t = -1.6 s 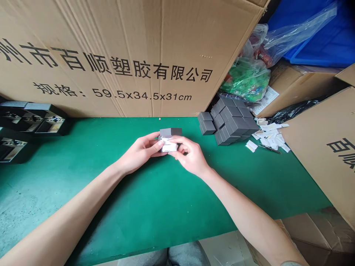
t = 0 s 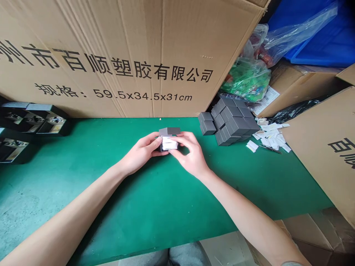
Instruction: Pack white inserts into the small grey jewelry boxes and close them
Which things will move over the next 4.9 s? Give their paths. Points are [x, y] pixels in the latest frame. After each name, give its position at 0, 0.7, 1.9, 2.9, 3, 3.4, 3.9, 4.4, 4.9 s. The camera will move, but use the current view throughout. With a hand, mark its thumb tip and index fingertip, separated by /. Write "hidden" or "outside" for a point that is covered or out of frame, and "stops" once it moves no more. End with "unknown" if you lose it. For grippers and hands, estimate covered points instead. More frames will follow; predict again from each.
left hand: [164, 137]/[171, 135] [168, 142]/[172, 135] [166, 141]/[171, 134] [167, 148]/[173, 135] [170, 151]/[173, 135] [171, 150]/[174, 135] [168, 143]/[172, 135] [164, 141]/[169, 134] [172, 148]/[173, 132]
right hand: [172, 150]/[169, 140] [171, 145]/[170, 140] [174, 146]/[169, 142] [172, 149]/[169, 146] [172, 148]/[169, 146] [171, 149]/[167, 146] [171, 149]/[168, 142] [171, 147]/[169, 145] [173, 142]/[176, 142]

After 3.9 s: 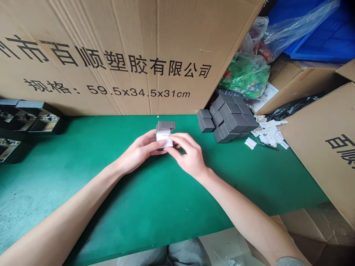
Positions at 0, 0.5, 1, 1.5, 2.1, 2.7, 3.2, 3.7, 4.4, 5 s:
small grey hinged jewelry box: [165, 133] [161, 132] [167, 136] [170, 137] [170, 139] stops
white slotted insert: [165, 140] [162, 139] [166, 142] [167, 144] [168, 146] [167, 146] [166, 147] stops
left hand: [165, 141]/[170, 133] [162, 139]/[166, 132] [169, 145]/[171, 130] [171, 147]/[172, 133] [171, 149]/[174, 138] [171, 148]/[173, 139] [172, 149]/[173, 136] [172, 148]/[173, 134] [170, 145]/[173, 136] [167, 140]/[173, 136]
right hand: [168, 147]/[165, 140] [169, 145]/[167, 143] [171, 140]/[174, 139] [172, 141]/[172, 140] [171, 142]/[173, 141] [172, 142]/[171, 140] [172, 142]/[171, 141] stops

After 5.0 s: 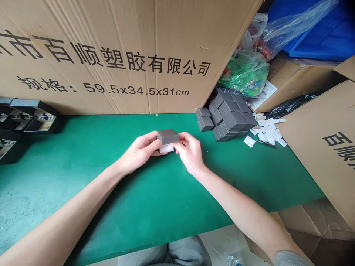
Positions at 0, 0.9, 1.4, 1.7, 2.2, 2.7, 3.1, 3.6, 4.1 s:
small grey hinged jewelry box: [168, 140] [167, 138] [168, 138] [162, 134] [163, 134] [164, 133] [164, 133] [165, 136] [167, 140]
white slotted insert: [166, 148] [166, 146] [167, 147] [163, 140] [164, 141] [164, 139] [164, 138] [165, 142] [166, 148]
left hand: [166, 139]/[172, 135] [166, 141]/[171, 132] [166, 141]/[171, 134] [161, 134]/[166, 128] [162, 137]/[167, 129] [169, 148]/[169, 128] [169, 146]/[169, 127] [168, 146]/[171, 131] [167, 142]/[173, 134]
right hand: [170, 139]/[173, 140] [170, 140]/[171, 141] [170, 140]/[170, 141] [170, 137]/[172, 141] [169, 140]/[167, 142] [170, 138]/[173, 141] [170, 139]/[173, 141] [171, 137]/[169, 138] [170, 141]/[168, 135]

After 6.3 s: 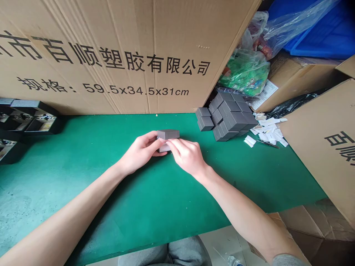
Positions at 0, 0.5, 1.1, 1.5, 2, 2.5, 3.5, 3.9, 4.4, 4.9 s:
left hand: [167, 138]/[172, 136] [166, 138]/[171, 135] [167, 139]/[172, 138] [162, 138]/[167, 130] [163, 140]/[166, 133] [163, 140]/[164, 134] [164, 140]/[164, 135] [163, 137]/[166, 133] stops
right hand: [169, 144]/[166, 145] [170, 141]/[169, 131] [171, 141]/[170, 137] [174, 137]/[176, 138] [170, 142]/[168, 142] [170, 141]/[168, 139] [172, 140]/[168, 139] [170, 140]/[166, 138] stops

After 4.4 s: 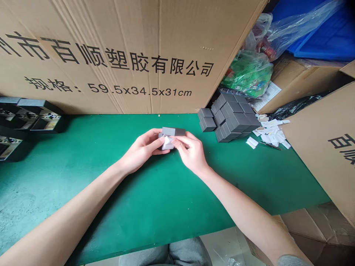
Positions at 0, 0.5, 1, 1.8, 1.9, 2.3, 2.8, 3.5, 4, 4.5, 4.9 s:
small grey hinged jewelry box: [170, 137] [170, 136] [171, 136] [171, 138] [171, 138] [170, 138] [170, 138] [164, 136] [172, 146] stops
white slotted insert: [169, 143] [168, 143] [169, 143] [168, 144] [168, 145] [169, 145] [168, 144] [182, 142] [183, 141] stops
left hand: [167, 137]/[171, 133] [166, 137]/[170, 132] [167, 136]/[170, 132] [165, 136]/[171, 133] [166, 137]/[171, 134] [167, 137]/[171, 134] [165, 135]/[169, 134] [165, 138]/[166, 136] [160, 149]/[170, 139] [161, 149]/[170, 142] [163, 149]/[173, 138]
right hand: [173, 140]/[168, 139] [173, 139]/[168, 138] [172, 138]/[170, 138] [172, 139]/[169, 141] [171, 140]/[170, 141] [171, 140]/[170, 139] [172, 139]/[170, 139] [185, 133]/[183, 135] [176, 145]/[165, 134] [177, 146]/[167, 135] [177, 145]/[167, 133]

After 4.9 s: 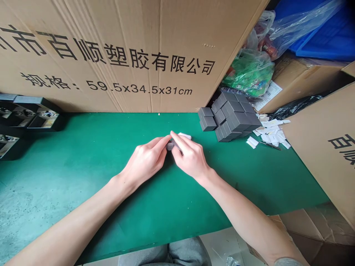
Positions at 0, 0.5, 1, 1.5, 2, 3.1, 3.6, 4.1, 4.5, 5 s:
small grey hinged jewelry box: [171, 145] [171, 146] [171, 145] [173, 145] [151, 125] [169, 132] [171, 134] [168, 135] [168, 136] [165, 134]
white slotted insert: [184, 139] [184, 139] [184, 139] [184, 140] [183, 140] [173, 141] [172, 142] [167, 144] [164, 143] [164, 140]
left hand: [162, 148]/[173, 137] [161, 147]/[172, 139] [163, 148]/[173, 138] [163, 149]/[172, 139] [148, 125]/[149, 120] [169, 139]/[167, 127] [169, 141]/[169, 129] [168, 137]/[172, 130] [163, 135]/[167, 123] [161, 133]/[164, 121]
right hand: [177, 144]/[167, 132] [177, 145]/[165, 130] [178, 145]/[165, 132] [179, 146]/[167, 131] [186, 146]/[184, 134] [176, 146]/[169, 139] [173, 147]/[167, 137] [171, 147]/[161, 136] [169, 148]/[159, 138] [172, 140]/[173, 136]

